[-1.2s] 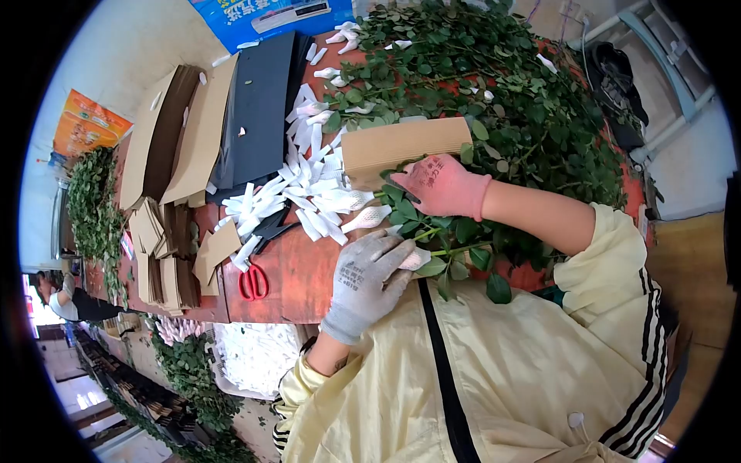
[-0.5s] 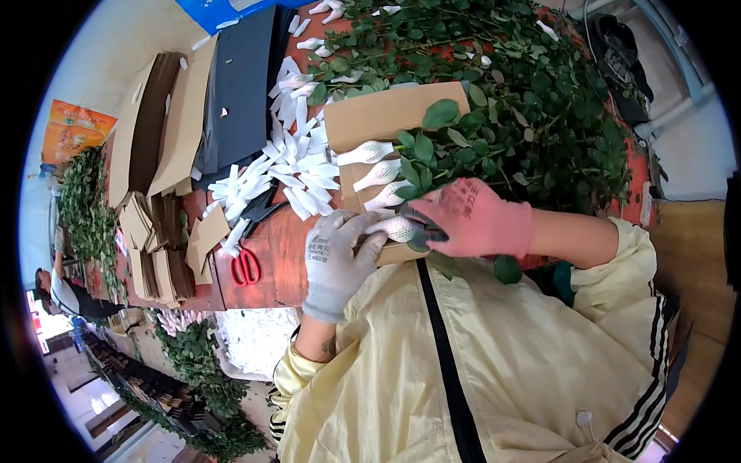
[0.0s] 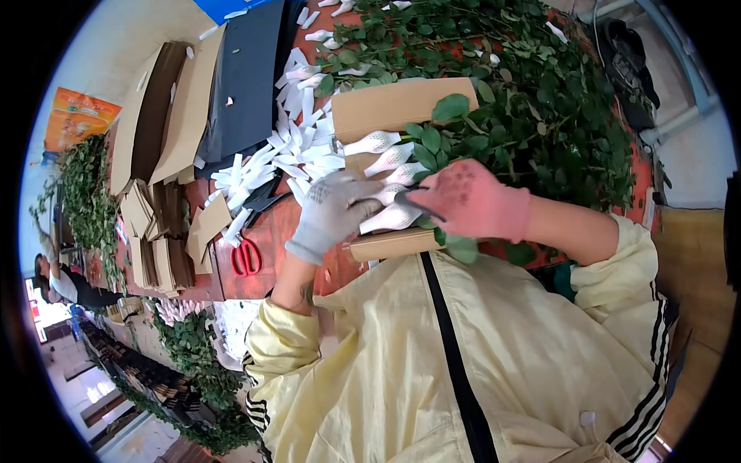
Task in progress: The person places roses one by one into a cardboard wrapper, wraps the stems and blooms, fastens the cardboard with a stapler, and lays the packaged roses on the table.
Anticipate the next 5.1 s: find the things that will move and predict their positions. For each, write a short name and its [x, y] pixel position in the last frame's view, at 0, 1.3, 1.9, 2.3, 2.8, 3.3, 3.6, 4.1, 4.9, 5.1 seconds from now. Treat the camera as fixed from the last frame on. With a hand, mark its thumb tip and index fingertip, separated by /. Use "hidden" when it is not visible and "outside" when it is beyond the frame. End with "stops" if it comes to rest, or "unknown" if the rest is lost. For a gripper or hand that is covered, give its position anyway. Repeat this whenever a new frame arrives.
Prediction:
pink rose with leafy stem: [399, 216] [390, 224] [392, 223] [393, 223] [404, 224] [399, 221] [372, 215] [394, 219] [423, 225] [441, 229]
pale pink rose with leafy stem: [394, 193] [393, 197] [390, 199] [390, 200] [401, 201] [379, 202] [359, 201] [379, 203] [423, 200] [443, 202]
white foam net sleeve: [391, 218] [323, 206] hidden hidden hidden hidden hidden hidden hidden hidden
white foam net sleeve: [390, 193] [376, 203] [391, 201] [401, 199] [406, 201] [302, 198] [239, 264] stops
left hand: [374, 206]/[378, 186] [308, 223]/[306, 214] [391, 248]/[396, 227] [337, 207]/[335, 187] [357, 213]/[357, 200] [270, 209]/[267, 199] [387, 251]/[392, 235] [397, 258]/[395, 229] [325, 265]/[320, 254] [327, 259]/[323, 249]
right hand: [435, 216]/[412, 194] [427, 215]/[423, 209] [426, 217]/[411, 187] [426, 209]/[409, 190] [434, 216]/[416, 194] [431, 210]/[409, 187] [399, 219]/[374, 189] [436, 204]/[404, 183] [443, 197]/[411, 185] [453, 199]/[433, 184]

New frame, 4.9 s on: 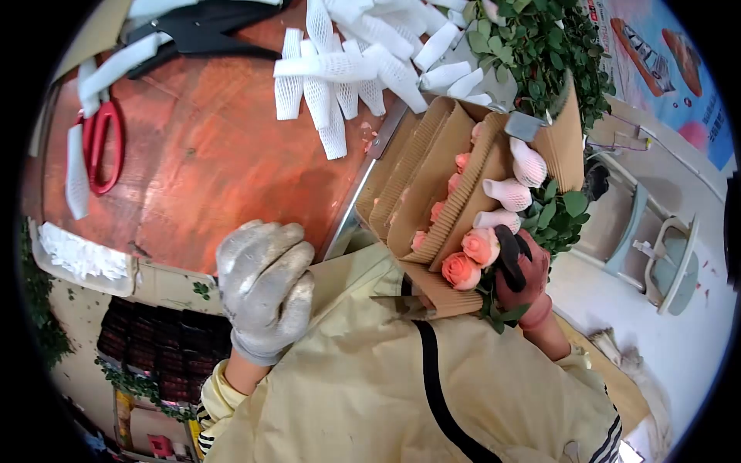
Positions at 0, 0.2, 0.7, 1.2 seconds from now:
pink rose with leafy stem: [461, 271] [468, 281] [439, 268] hidden
pale pink rose with leafy stem: [480, 245] [489, 257] [454, 244] hidden
left hand: [301, 276]/[301, 251] [296, 253]/[298, 230] [472, 341]/[500, 317] [483, 319]/[524, 269]
right hand: [501, 259]/[491, 227] [496, 258]/[498, 236] [488, 273]/[497, 253] [511, 288]/[523, 261]

